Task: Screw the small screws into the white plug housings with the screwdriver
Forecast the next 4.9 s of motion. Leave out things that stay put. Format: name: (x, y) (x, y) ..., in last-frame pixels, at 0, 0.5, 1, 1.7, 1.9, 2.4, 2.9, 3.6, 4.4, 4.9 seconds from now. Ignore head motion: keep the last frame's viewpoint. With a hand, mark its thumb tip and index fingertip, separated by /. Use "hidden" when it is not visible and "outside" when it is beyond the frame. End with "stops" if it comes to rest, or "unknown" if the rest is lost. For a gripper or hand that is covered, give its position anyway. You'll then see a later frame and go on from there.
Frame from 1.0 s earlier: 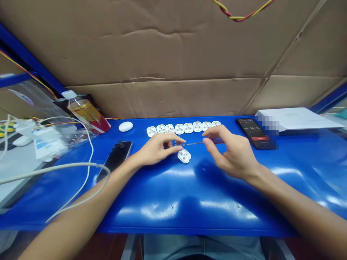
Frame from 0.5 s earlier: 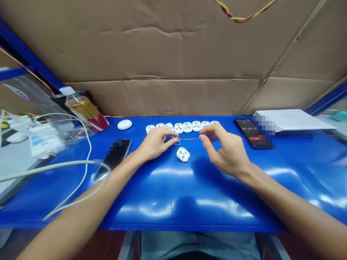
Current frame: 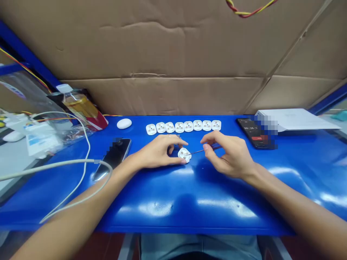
small red-handled screwdriver: (204, 150) (204, 152) (200, 154) (199, 153) (201, 151) (198, 153) (200, 153) (201, 152) (198, 154) (198, 154)
left hand: (188, 164)/(189, 148) (188, 161)/(187, 151) (188, 160)/(186, 152) (187, 160)/(183, 152) (187, 160)/(183, 152) stops
right hand: (206, 146)/(203, 145) (205, 149)/(201, 149) (201, 150)/(198, 149) (200, 151)/(197, 150) (205, 152)/(197, 146) (200, 151)/(198, 146) (201, 151)/(197, 148) (199, 154)/(196, 147) (200, 153)/(199, 150) (201, 154)/(196, 151)

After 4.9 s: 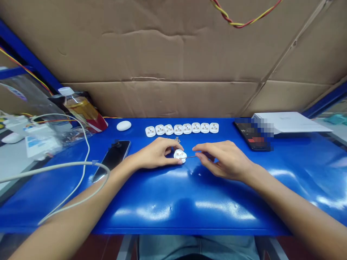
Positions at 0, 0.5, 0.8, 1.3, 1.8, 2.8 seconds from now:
small red-handled screwdriver: (196, 156) (195, 156) (198, 155) (198, 150) (199, 136) (230, 133)
white plug housing: (180, 156) (180, 156) (179, 155) (179, 155) (180, 154) (222, 135)
left hand: (184, 163)/(184, 155) (184, 162)/(184, 155) (185, 162)/(184, 155) (184, 161)/(186, 146) (181, 143)/(182, 143) (171, 138)/(167, 143)
right hand: (199, 156)/(194, 153) (198, 157)/(195, 153) (200, 160)/(194, 154) (200, 153)/(195, 151) (203, 140)/(194, 128) (218, 138)/(228, 139)

